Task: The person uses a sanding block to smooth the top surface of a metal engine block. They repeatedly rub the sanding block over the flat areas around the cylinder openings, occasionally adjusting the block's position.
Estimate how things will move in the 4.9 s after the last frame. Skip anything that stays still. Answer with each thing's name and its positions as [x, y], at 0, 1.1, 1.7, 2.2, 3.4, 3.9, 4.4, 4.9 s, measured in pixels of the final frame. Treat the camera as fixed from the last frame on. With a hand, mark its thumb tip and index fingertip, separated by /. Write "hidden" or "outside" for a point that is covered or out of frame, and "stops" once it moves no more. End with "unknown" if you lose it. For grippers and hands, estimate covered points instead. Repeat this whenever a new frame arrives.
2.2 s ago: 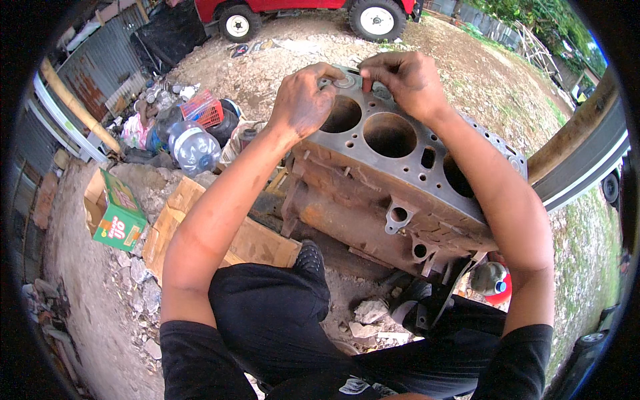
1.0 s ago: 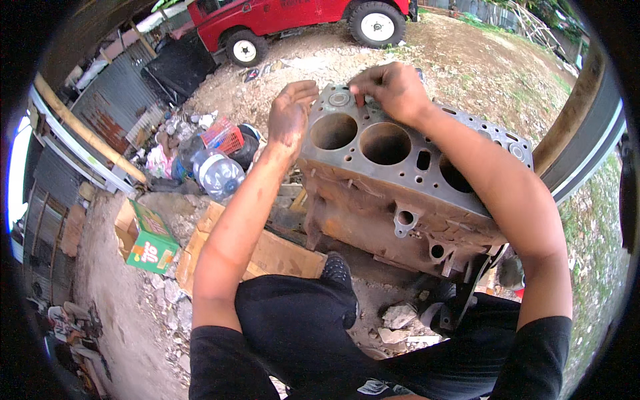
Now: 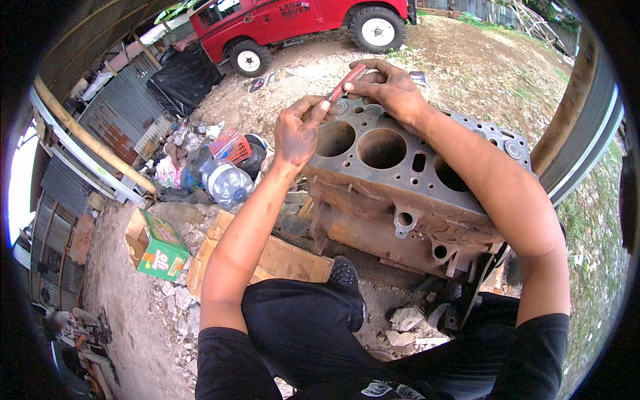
piece of reddish sandpaper: [347, 83] [333, 100] [336, 122] [340, 97] [340, 97] [336, 90] stops
left hand: [326, 103]/[329, 104] [329, 107]/[329, 96] [327, 100]/[327, 105] [322, 102]/[314, 92] [321, 98]/[319, 107] [312, 100]/[318, 94] [321, 96]/[319, 101] [316, 102]/[317, 101]
right hand: [347, 82]/[352, 72] [336, 89]/[364, 108] [338, 106]/[335, 88] [358, 74]/[356, 70] [337, 100]/[340, 73] [337, 117]/[336, 59] [336, 123]/[328, 69] [341, 117]/[331, 60]

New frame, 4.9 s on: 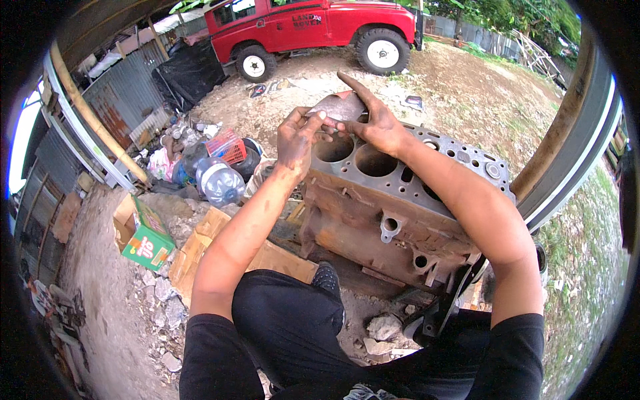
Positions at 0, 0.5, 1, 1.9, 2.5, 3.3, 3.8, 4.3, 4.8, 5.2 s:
piece of reddish sandpaper: [339, 108] [339, 112] [340, 112] [338, 118] [332, 120] [327, 117] [333, 118] [330, 120] [330, 118] [352, 89]
left hand: [323, 114]/[324, 113] [324, 120]/[329, 113] [325, 122]/[326, 109] [322, 119]/[318, 119] [320, 119]/[323, 113] [309, 111]/[317, 118] [316, 116]/[322, 117] [316, 112]/[327, 104] [326, 113]/[331, 107] [329, 100]/[332, 100]
right hand: [343, 130]/[341, 78] [340, 137]/[345, 76] [341, 138]/[351, 72] [338, 136]/[344, 77] [338, 127]/[332, 99] [336, 125]/[331, 116] [341, 124]/[333, 114] [341, 126]/[329, 113] [336, 126]/[328, 111] [356, 94]/[354, 81]

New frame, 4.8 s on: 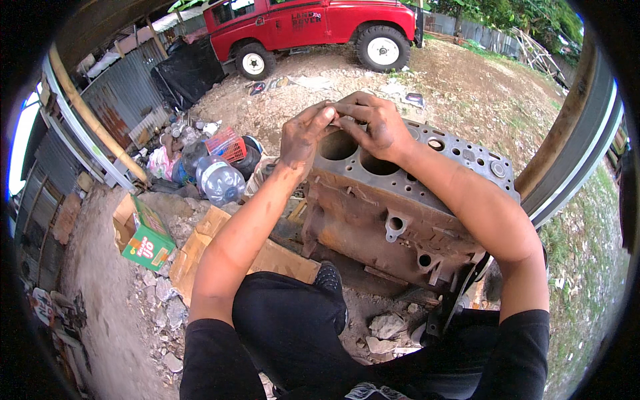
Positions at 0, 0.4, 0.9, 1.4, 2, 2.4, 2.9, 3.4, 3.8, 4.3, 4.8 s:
piece of reddish sandpaper: [335, 116] [358, 87] [370, 103] [371, 104] [371, 96] [394, 101] [392, 118] [393, 121] [390, 121] [394, 123] [388, 125]
left hand: [331, 111]/[335, 105] [333, 97]/[337, 98] [339, 126]/[339, 120] [343, 135]/[342, 125] [348, 139]/[341, 128] [360, 143]/[352, 124] [362, 146]/[353, 126] [363, 145]/[350, 125] [361, 144]/[351, 124] [362, 143]/[355, 140] [362, 142]/[353, 141]
right hand: [341, 124]/[333, 108] [361, 91]/[359, 79] [370, 102]/[362, 83] [375, 101]/[367, 76] [380, 98]/[364, 76] [400, 100]/[388, 81] [398, 119]/[386, 99] [392, 123]/[385, 112] stops

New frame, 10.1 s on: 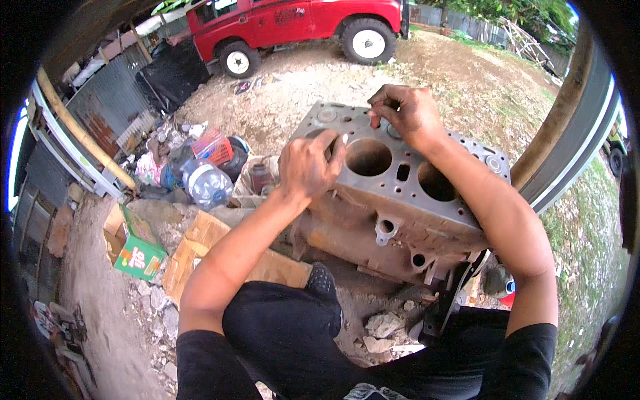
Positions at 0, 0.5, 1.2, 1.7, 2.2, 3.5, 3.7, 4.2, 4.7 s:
right hand: [377, 111]/[378, 109] [378, 113]/[379, 111] [377, 111]/[376, 108] [373, 113]/[366, 104] [379, 112]/[372, 108] stops

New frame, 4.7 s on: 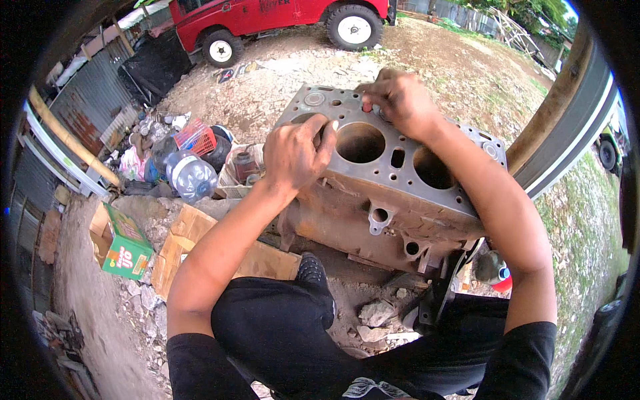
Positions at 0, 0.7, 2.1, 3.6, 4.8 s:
piece of reddish sandpaper: [367, 103] [362, 106] [368, 94] [345, 93] [344, 98]
left hand: [332, 126]/[322, 130] [330, 126]/[322, 130] [330, 127]/[322, 127] [306, 94]/[315, 100] [328, 89]/[327, 82]
right hand: [372, 96]/[361, 91] [365, 96]/[357, 92] [373, 76]/[367, 65] [365, 84]/[366, 81] [345, 115]/[347, 79]

